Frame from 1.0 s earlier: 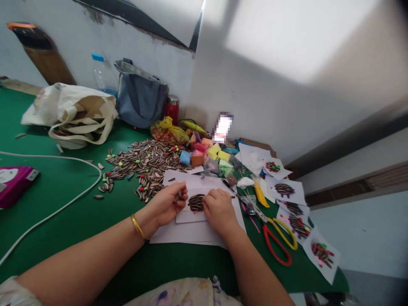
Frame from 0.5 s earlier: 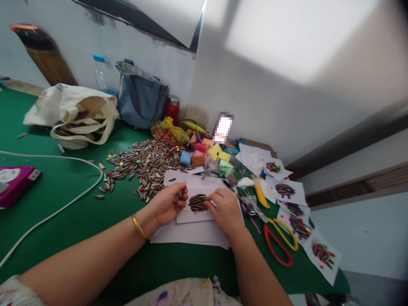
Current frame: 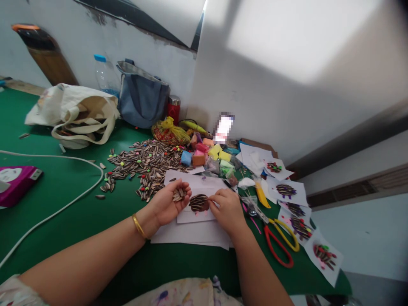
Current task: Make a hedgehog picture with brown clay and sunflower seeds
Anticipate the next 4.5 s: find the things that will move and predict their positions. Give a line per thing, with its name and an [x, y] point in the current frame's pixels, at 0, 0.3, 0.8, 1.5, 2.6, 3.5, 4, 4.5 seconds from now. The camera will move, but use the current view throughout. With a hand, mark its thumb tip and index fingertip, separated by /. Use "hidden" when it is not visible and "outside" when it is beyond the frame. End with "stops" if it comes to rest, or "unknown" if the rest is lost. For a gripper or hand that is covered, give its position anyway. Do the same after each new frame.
handful of sunflower seeds: hidden hidden hidden hidden [155, 167] [194, 207] [180, 187] [179, 186]
left hand: [182, 181]/[186, 185] [184, 183]/[190, 182] [161, 156]/[166, 158] [165, 161]/[163, 160] [162, 160]/[160, 159] [203, 194]/[202, 201] [186, 178]/[187, 182] [183, 177]/[183, 180]
right hand: [211, 200]/[207, 200] [212, 196]/[209, 196] [211, 194]/[208, 195] [211, 193]/[207, 194] [210, 193]/[207, 193] [202, 202]/[199, 197] [215, 199]/[212, 200] [211, 205]/[206, 205]

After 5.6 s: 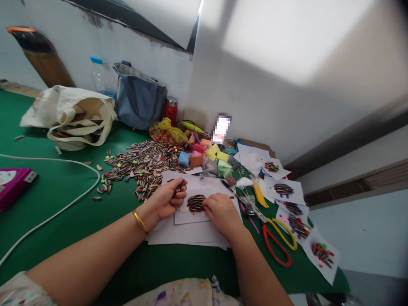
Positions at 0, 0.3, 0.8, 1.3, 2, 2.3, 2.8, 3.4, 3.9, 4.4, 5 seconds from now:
handful of sunflower seeds: [178, 190] [182, 192] [192, 204] hidden hidden hidden hidden hidden [182, 192] stops
striped sunflower seed: hidden hidden [199, 198] [200, 196] [208, 201] [206, 201] [205, 201] hidden hidden hidden hidden
left hand: [183, 179]/[185, 183] [188, 183]/[190, 186] [201, 194]/[200, 200] [202, 196]/[196, 200] [193, 185]/[191, 187] [193, 185]/[190, 187] [192, 186]/[194, 189] [202, 200]/[207, 198] [189, 184]/[192, 182] stops
right hand: [205, 206]/[203, 208] [209, 200]/[206, 200] [203, 201]/[202, 203] [206, 199]/[203, 201] [211, 202]/[209, 204] [209, 202]/[207, 204] [208, 203]/[206, 204] [201, 203]/[199, 208] [214, 195]/[212, 197] [211, 196]/[209, 199] [210, 196]/[209, 199]

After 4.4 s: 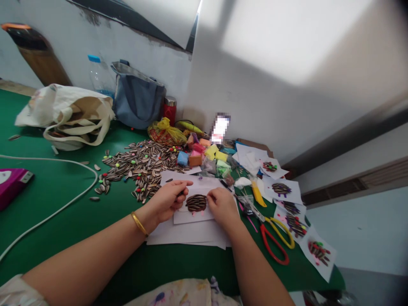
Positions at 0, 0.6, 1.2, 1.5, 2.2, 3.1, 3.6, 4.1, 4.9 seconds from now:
handful of sunflower seeds: [180, 194] [180, 195] [183, 197] [186, 201] hidden [182, 197] [181, 198] [188, 203] [184, 199]
left hand: [188, 185]/[192, 183] [187, 183]/[192, 184] [182, 180]/[194, 184] [186, 181]/[199, 187] [198, 191]/[195, 195] [192, 187]/[192, 188] [188, 185]/[192, 187] [188, 182]/[201, 190] [198, 192]/[197, 197]
right hand: [209, 196]/[208, 199] [208, 196]/[208, 199] [211, 194]/[207, 191] [196, 202]/[195, 198] [213, 194]/[211, 197] [209, 199]/[207, 201] [209, 199]/[207, 201] [201, 201]/[197, 197] [209, 197]/[208, 199]

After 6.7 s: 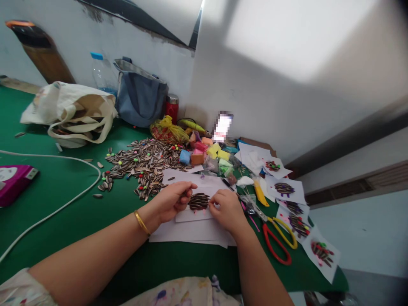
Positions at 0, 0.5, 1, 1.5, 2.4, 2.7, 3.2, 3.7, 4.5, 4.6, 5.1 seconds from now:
striped sunflower seed: hidden hidden hidden hidden hidden hidden [194, 194] [202, 195] [204, 207] stops
left hand: [192, 184]/[195, 187] [193, 184]/[195, 186] [188, 176]/[187, 179] [165, 175]/[163, 176] [162, 182]/[158, 181] [161, 172]/[157, 175] [197, 184]/[191, 191] [201, 190]/[194, 194] [194, 181]/[188, 186] stops
right hand: [212, 203]/[212, 206] [210, 202]/[210, 206] [212, 201]/[211, 204] [215, 196]/[213, 200] [213, 195]/[211, 199] [213, 195]/[211, 198] [198, 203]/[198, 196] [208, 197]/[206, 198] [207, 208]/[205, 209] stops

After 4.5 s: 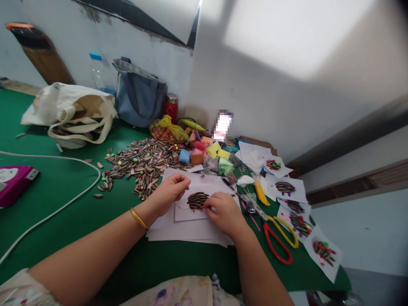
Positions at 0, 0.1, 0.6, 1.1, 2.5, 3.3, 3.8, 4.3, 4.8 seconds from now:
left hand: [193, 180]/[187, 186] [193, 180]/[187, 186] [193, 180]/[187, 185] [182, 175]/[185, 179] [174, 165]/[176, 163] [196, 209]/[201, 187] [197, 210]/[204, 192] [201, 208]/[204, 192] [201, 209]/[204, 192]
right hand: [207, 207]/[205, 209] [206, 208]/[204, 209] [205, 206]/[203, 209] [205, 207]/[202, 209] [210, 196]/[207, 198] [217, 203]/[216, 206] [211, 205]/[211, 208] stops

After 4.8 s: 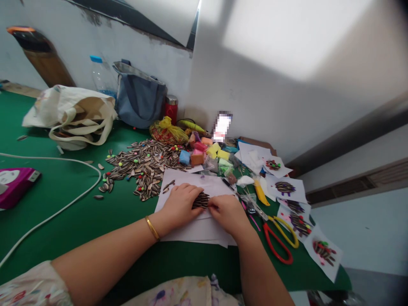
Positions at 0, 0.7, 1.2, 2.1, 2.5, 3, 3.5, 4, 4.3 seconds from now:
small bag of white clay: [245, 180] [245, 180] [245, 180] [243, 180] [247, 177] [205, 191] stops
left hand: [201, 209]/[204, 193] [202, 208]/[204, 192] [205, 211]/[204, 190] [186, 178]/[183, 187] [190, 180]/[189, 186] [198, 193]/[198, 186] [197, 190]/[202, 187] [196, 189]/[196, 188] [196, 191]/[200, 188]
right hand: [211, 206]/[210, 208] [211, 205]/[209, 208] [213, 199]/[211, 200] [252, 186]/[247, 175] [249, 183]/[246, 175] [209, 196]/[204, 182] [205, 197]/[203, 185] [203, 197]/[198, 184] [204, 198]/[200, 185]

